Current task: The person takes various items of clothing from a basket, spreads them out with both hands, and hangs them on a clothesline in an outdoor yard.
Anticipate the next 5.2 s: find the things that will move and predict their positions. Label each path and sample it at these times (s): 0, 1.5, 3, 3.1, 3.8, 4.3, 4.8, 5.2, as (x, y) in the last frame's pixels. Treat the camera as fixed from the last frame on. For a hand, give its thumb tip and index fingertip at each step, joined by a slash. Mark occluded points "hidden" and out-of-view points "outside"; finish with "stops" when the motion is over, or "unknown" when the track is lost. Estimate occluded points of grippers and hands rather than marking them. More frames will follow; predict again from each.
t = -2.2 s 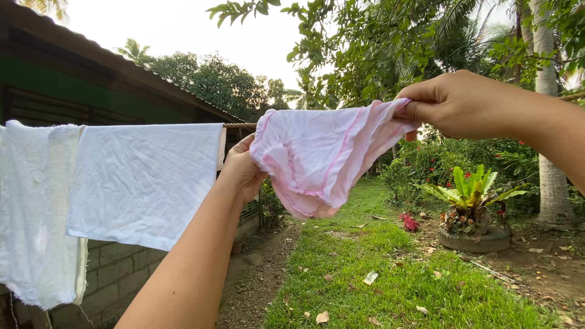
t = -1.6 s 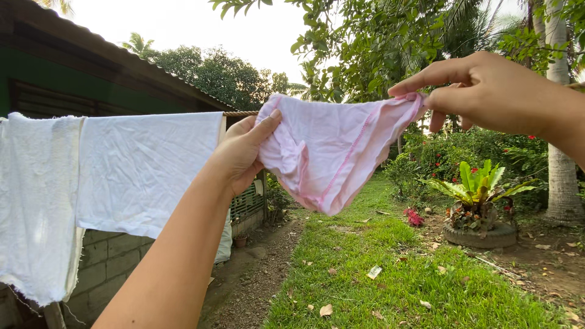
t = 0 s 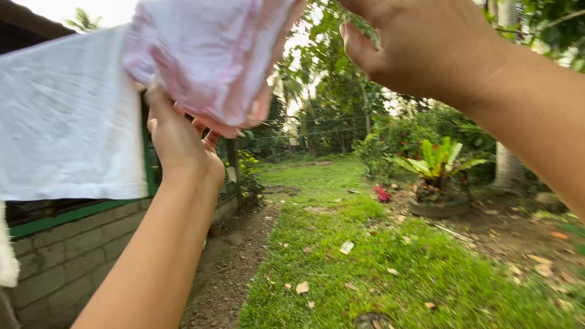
left hand: (162, 83)/(171, 86) outside outside outside outside outside outside outside

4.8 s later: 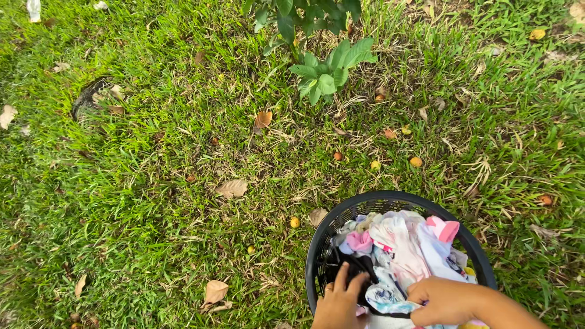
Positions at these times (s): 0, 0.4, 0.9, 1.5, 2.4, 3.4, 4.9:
black mesh jersey with white sides: (355, 272) (376, 263) (378, 267) (430, 255) (397, 194) outside (301, 187)
left hand: (359, 317)/(360, 280) (360, 263)/(362, 248) (417, 289)/(418, 272) (359, 283)/(358, 235) unknown
right hand: (419, 324)/(423, 320) (426, 307)/(414, 286) (417, 278)/(418, 246) (486, 242)/(443, 229) (468, 176)/(452, 137) unknown

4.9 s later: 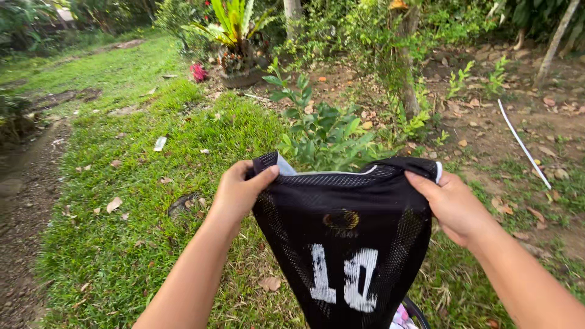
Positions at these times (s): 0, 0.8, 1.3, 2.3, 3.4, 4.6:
black mesh jersey with white sides: (343, 247) (297, 230) (252, 234) (173, 206) (140, 150) outside
left hand: (275, 169)/(265, 163) (287, 160)/(289, 170) (220, 145)/(235, 152) outside outside outside
right hand: (409, 175)/(398, 175) (283, 151)/(263, 137) (232, 177)/(260, 164) (288, 56)/(269, 71) (269, 31)/(280, 25) outside

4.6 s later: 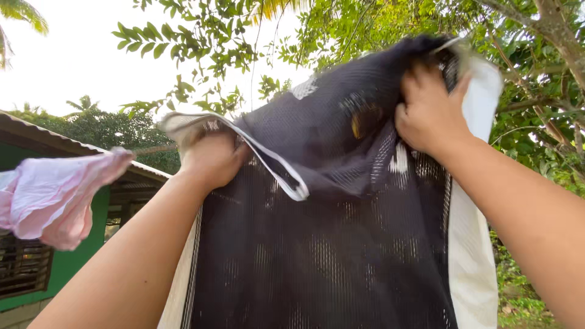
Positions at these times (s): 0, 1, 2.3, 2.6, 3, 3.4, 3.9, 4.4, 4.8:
black mesh jersey with white sides: (329, 210) (327, 234) (294, 247) (319, 249) (304, 254) (297, 254) (291, 256) (293, 260) (275, 269)
left hand: (242, 146)/(233, 141) (203, 155)/(200, 147) (140, 153)/(119, 151) (147, 170)/(134, 172) (130, 170)/(138, 171) (131, 175)/(139, 184) (135, 175)/(141, 182) (140, 184)/(130, 181) (133, 182)/(124, 180)
right hand: (401, 113)/(410, 96) (449, 147)/(470, 145) (432, 135)/(439, 132) (436, 132)/(434, 124) (422, 152)/(415, 133) (412, 150)/(425, 153) (409, 159)/(420, 160) (410, 148)/(417, 156) (407, 159)/(406, 158)

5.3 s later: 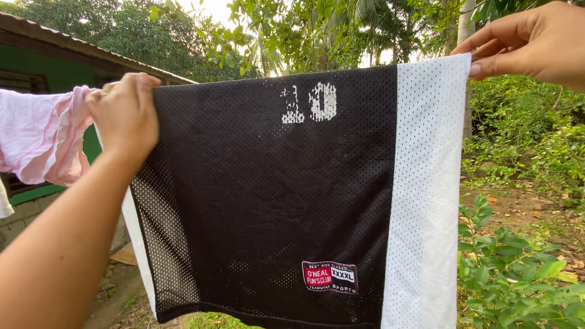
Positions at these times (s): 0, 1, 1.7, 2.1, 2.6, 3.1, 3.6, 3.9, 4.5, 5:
black mesh jersey with white sides: (288, 192) (315, 215) (390, 282) stops
left hand: (143, 79)/(151, 80) (397, 185)/(407, 150) outside outside outside outside outside outside outside outside

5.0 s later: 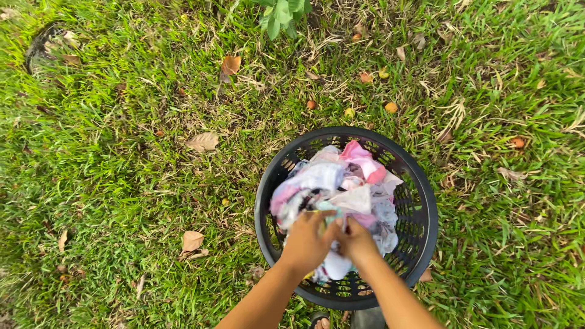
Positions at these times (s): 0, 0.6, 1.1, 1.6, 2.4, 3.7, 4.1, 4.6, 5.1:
plain white garment: hidden (348, 242) (350, 238) (342, 224) (323, 191) hidden hidden hidden outside
yellow and white garment: (310, 256) (272, 258) (272, 258) (272, 258) (272, 258) (272, 258) (272, 258) hidden hidden
left hand: (339, 229)/(337, 215) (298, 226)/(286, 200) (300, 230)/(290, 200) (328, 235)/(314, 215) (158, 143)/(174, 115) (395, 220)/(283, 121) unknown
right hand: (334, 226)/(331, 225) (366, 258)/(357, 250) (366, 235)/(370, 237) (377, 224)/(369, 214) (447, 181)/(429, 168) unknown

